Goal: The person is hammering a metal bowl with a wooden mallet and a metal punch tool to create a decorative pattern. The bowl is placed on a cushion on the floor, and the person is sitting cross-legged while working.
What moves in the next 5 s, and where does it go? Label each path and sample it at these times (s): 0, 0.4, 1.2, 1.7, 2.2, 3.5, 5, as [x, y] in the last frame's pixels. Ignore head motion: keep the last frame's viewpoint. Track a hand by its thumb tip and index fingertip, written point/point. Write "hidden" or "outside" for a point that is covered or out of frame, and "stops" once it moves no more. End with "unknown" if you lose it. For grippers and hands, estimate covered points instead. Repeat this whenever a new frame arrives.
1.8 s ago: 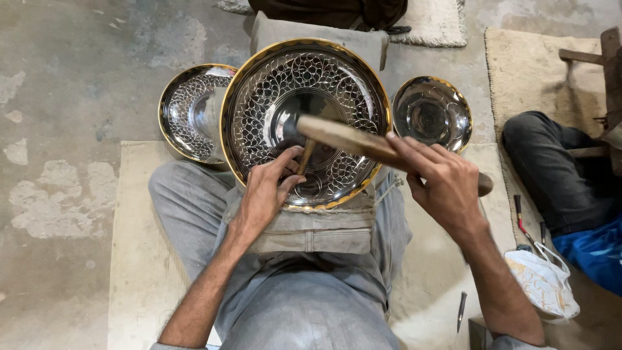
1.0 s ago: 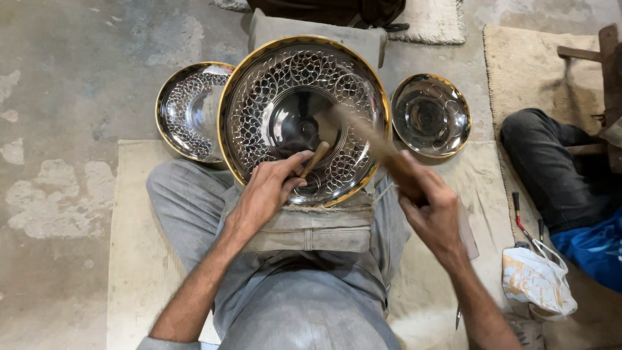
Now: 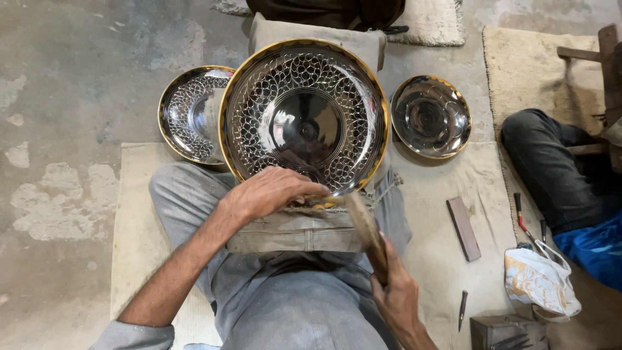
wooden mallet stick: [370, 241] [335, 273] hidden hidden [360, 275] [381, 153] [377, 133]
metal punch tool: [319, 200] [265, 148] [242, 145] [276, 149] [300, 160] [303, 161] [292, 159]
left hand: [310, 194]/[336, 187] [265, 165]/[263, 134] [252, 168]/[237, 137] [288, 177]/[274, 144] [301, 186]/[298, 153] [300, 183]/[298, 152] [298, 182]/[286, 152]
right hand: [375, 277]/[386, 238] [357, 296]/[342, 257] [254, 246]/[260, 197] [337, 276]/[333, 258] [384, 288]/[386, 273] [399, 177]/[387, 133] [400, 156]/[379, 115]

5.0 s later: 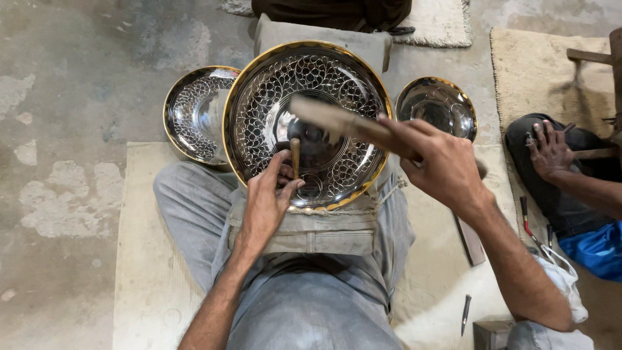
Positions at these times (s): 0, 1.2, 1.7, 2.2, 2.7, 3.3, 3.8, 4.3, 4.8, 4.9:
wooden mallet stick: [381, 134] [399, 161] [410, 187] [394, 203] [390, 139] [385, 140] [367, 110] [389, 164] [376, 203] [399, 198]
metal punch tool: [295, 159] [311, 166] [325, 178] [305, 164] [299, 162] [291, 163] [294, 163] [313, 170] [319, 183] [321, 182]
left hand: [301, 182]/[290, 152] [307, 190]/[310, 157] [310, 196]/[326, 166] [304, 183]/[306, 159] [303, 185]/[297, 155] [302, 184]/[290, 156] [304, 185]/[292, 157] [301, 191]/[314, 162] [299, 196]/[320, 171] [299, 197]/[319, 171]
right hand: [404, 158]/[383, 117] [407, 203]/[411, 158] [399, 226]/[410, 187] [403, 237]/[410, 198] [409, 175]/[406, 129] [407, 152]/[374, 122] [396, 141]/[373, 110] [400, 201]/[415, 170] [390, 243]/[398, 201] [393, 242]/[404, 201]

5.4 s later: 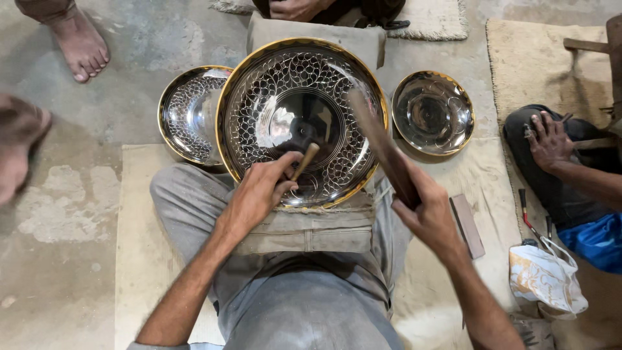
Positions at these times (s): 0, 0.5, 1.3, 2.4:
wooden mallet stick: [391, 159] [351, 109] [375, 142] [395, 173]
metal punch tool: [304, 162] [279, 156] [300, 161] [327, 168]
left hand: [298, 185]/[301, 155] [289, 181]/[277, 155] [299, 185]/[298, 153] [316, 185]/[329, 155]
right hand: [394, 199]/[395, 153] [384, 144]/[359, 104] [399, 179]/[391, 136] [401, 203]/[416, 171]

